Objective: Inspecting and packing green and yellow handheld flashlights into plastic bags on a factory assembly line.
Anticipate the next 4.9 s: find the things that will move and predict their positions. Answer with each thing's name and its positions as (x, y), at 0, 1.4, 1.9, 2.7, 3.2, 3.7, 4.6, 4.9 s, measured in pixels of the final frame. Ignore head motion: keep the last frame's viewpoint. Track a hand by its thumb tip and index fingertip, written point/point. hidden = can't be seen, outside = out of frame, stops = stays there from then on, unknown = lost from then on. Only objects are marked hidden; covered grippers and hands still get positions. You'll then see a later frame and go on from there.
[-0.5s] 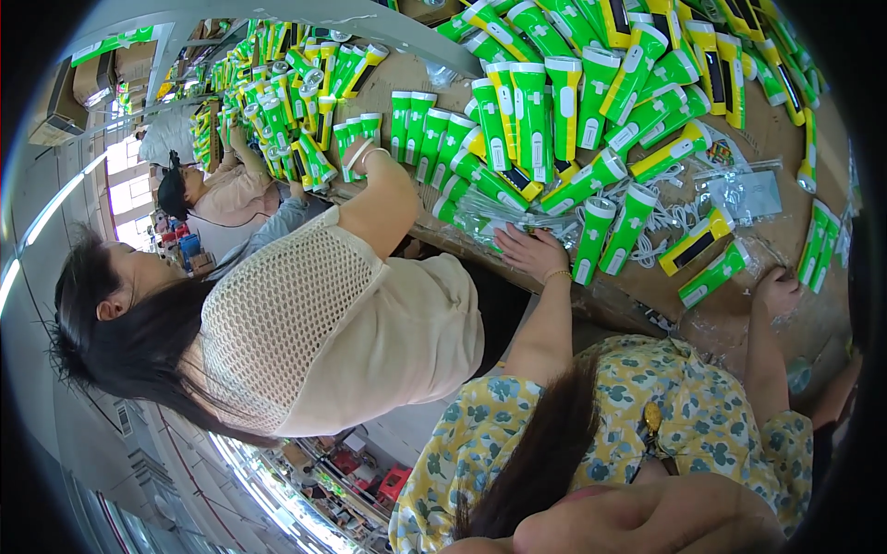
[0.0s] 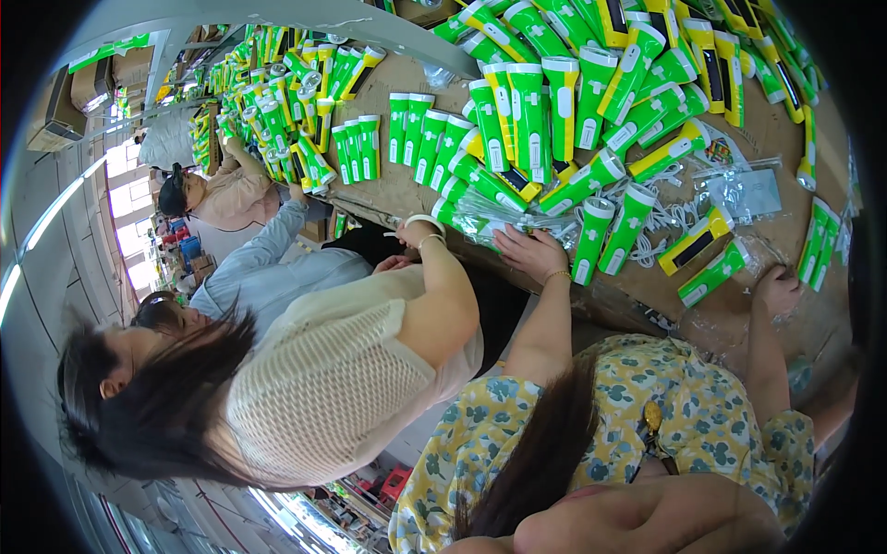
left hand: (533, 230)/(504, 226) (532, 231)/(504, 226) (518, 221)/(490, 216) (225, 79)/(221, 68) (334, 201)/(340, 180) (487, 229)/(481, 224) (427, 265)/(425, 241) (486, 246)/(472, 220)

